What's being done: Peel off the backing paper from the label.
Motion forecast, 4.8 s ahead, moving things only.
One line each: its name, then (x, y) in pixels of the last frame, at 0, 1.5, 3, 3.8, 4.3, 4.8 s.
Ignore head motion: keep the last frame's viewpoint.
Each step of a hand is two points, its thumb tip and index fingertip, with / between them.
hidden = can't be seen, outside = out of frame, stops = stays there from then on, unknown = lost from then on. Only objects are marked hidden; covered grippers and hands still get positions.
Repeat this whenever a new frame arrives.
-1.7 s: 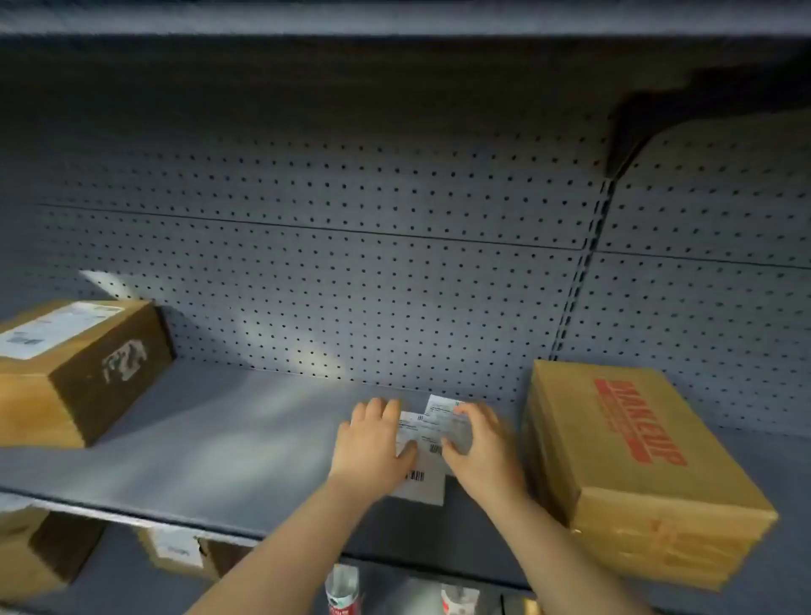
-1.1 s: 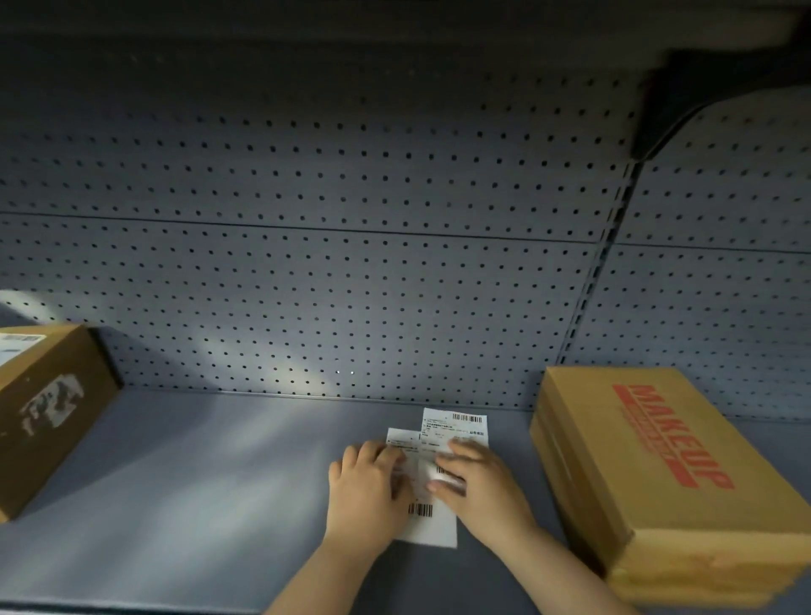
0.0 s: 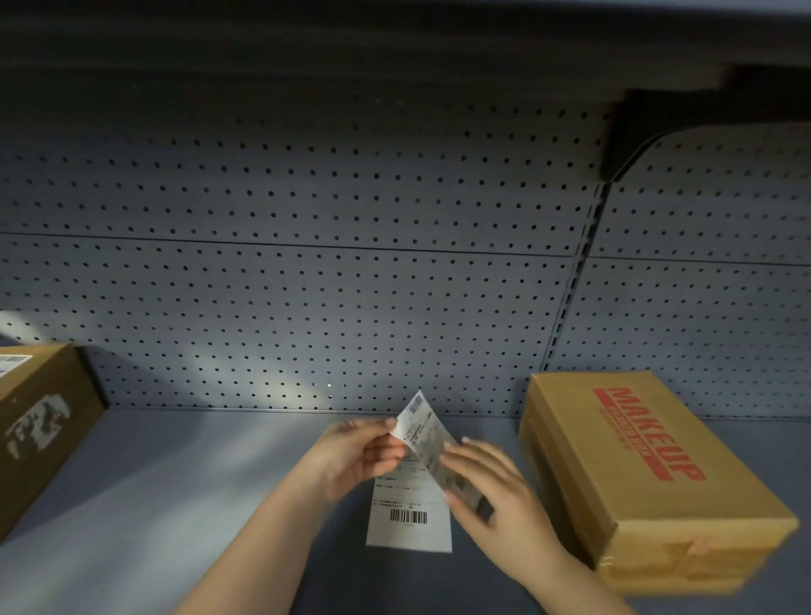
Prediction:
white shipping label: (433, 446) (430, 450) (434, 461) (439, 471) (440, 474) (434, 447)
left hand: (398, 426)/(404, 435) (420, 436)/(432, 443) (417, 442)/(426, 451) (417, 442)/(427, 452) (418, 444)/(432, 452) (392, 451)/(397, 462)
right hand: (442, 489)/(439, 454) (428, 439)/(419, 432) (429, 440)/(421, 437) (427, 444)/(420, 439) (429, 446)/(424, 439) (473, 413)/(466, 422)

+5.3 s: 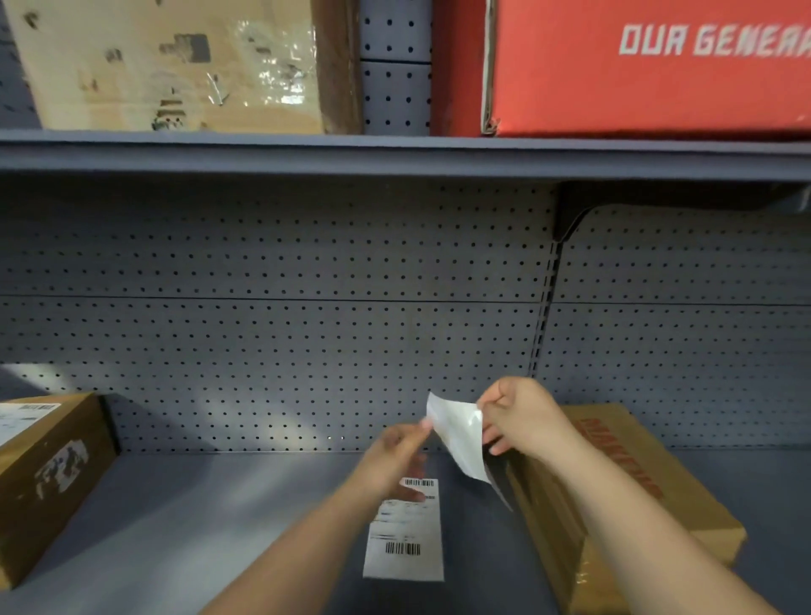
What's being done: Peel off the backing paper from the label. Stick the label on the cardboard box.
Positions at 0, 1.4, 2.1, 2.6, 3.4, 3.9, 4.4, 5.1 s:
white shipping label: (461, 440) (464, 439) (424, 407) (552, 403) (639, 444) (635, 455) stops
left hand: (429, 422)/(425, 435) (400, 468)/(377, 437) (409, 410)/(412, 397) (517, 400)/(516, 396) (583, 423)/(572, 438) (576, 430)/(546, 408) (569, 433)/(544, 409) (570, 435)/(546, 410)
right hand: (490, 405)/(481, 413) (524, 399)/(515, 403) (476, 371)/(478, 368) (569, 390)/(574, 409) (621, 423)/(648, 445) (620, 434)/(652, 454) (621, 440)/(651, 458) (621, 442)/(645, 457)

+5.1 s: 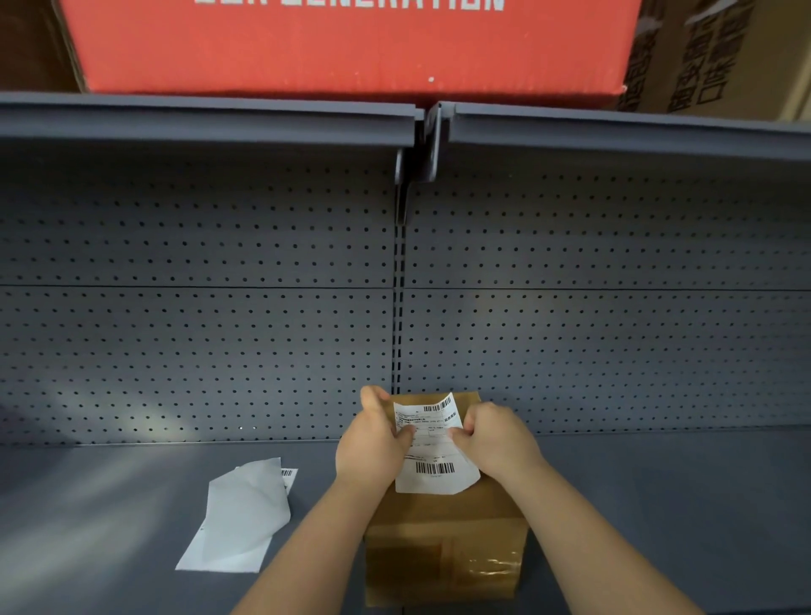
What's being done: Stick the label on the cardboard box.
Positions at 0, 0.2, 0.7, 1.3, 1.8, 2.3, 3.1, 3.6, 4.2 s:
white shipping label: (432, 444) (433, 445) (432, 446) (435, 449) (431, 460) stops
left hand: (407, 422)/(384, 397) (407, 419)/(383, 396) (434, 415)/(381, 387) (393, 431)/(380, 392) (424, 426)/(379, 391) (377, 419)/(381, 383) (390, 438)/(394, 402) (375, 496)/(404, 465) (400, 542)/(419, 499)
right hand: (453, 427)/(471, 442) (454, 428)/(471, 442) (422, 422)/(450, 415) (466, 435)/(477, 398) (414, 426)/(450, 397) (465, 408)/(457, 382) (462, 440)/(446, 404) (480, 513)/(455, 467) (449, 561)/(425, 495)

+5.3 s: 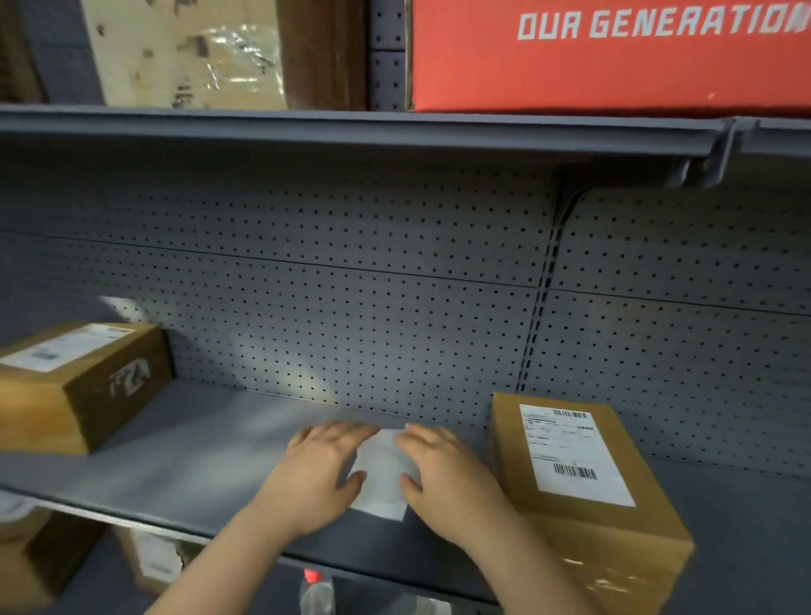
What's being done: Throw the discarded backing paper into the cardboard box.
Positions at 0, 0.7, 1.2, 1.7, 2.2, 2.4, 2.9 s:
translucent backing paper: (383, 464) (380, 443) (641, 424) outside outside outside outside
left hand: (364, 470)/(378, 421) (376, 460)/(381, 409) (641, 438)/(660, 377) outside outside outside outside
right hand: (401, 464)/(394, 424) (402, 496)/(394, 455) (700, 484)/(671, 430) outside outside outside outside

